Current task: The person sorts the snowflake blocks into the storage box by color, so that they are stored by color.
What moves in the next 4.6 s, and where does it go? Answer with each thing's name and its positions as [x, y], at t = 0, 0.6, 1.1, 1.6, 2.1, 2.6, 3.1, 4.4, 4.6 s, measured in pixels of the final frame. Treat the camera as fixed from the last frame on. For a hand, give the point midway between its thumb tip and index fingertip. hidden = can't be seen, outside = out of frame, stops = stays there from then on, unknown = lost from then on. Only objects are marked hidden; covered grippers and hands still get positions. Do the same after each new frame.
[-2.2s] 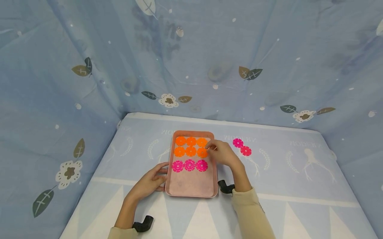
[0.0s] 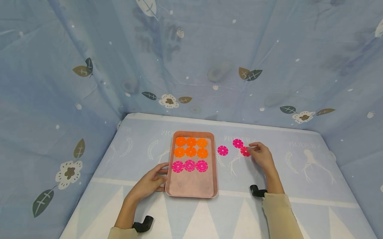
coral-pink snowflake block: [245, 151] [245, 151] [246, 151] [247, 151] [241, 151] [229, 147] [208, 145] [177, 178] [176, 179]
right hand: [248, 148] [247, 151] [249, 150] [250, 148] [244, 147] [231, 144] [209, 141] [177, 172] [176, 173]

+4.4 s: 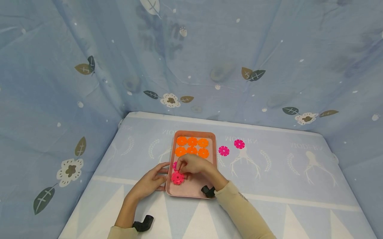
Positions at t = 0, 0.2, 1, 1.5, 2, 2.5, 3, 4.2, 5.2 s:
magenta snowflake block: [224, 151] [224, 151] [224, 151] [224, 151] [224, 151] [224, 151] [224, 151] [225, 151] [210, 147]
right hand: [177, 172] [176, 173] [192, 158] [210, 152] [225, 151] [228, 150] [224, 150] [228, 149] [212, 143]

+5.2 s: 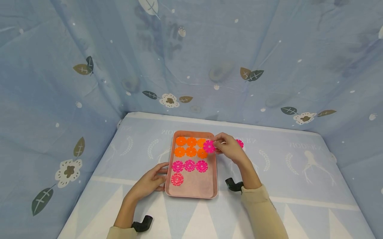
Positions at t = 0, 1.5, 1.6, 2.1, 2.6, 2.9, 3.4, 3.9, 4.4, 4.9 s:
magenta snowflake block: [209, 147] [190, 180] stops
right hand: [211, 143] [189, 174] [189, 172] [203, 154] [224, 145] [235, 141] [243, 138] [240, 141] stops

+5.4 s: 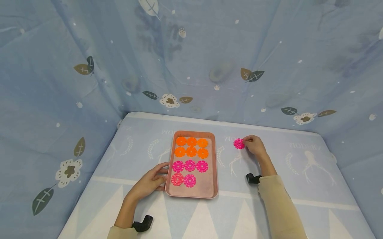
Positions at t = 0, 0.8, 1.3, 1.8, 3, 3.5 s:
magenta snowflake block: [239, 143] [229, 140] [212, 146] [198, 157] [202, 180] [202, 181]
right hand: [242, 141] [232, 136] [214, 141] [198, 152] [199, 174] [200, 164]

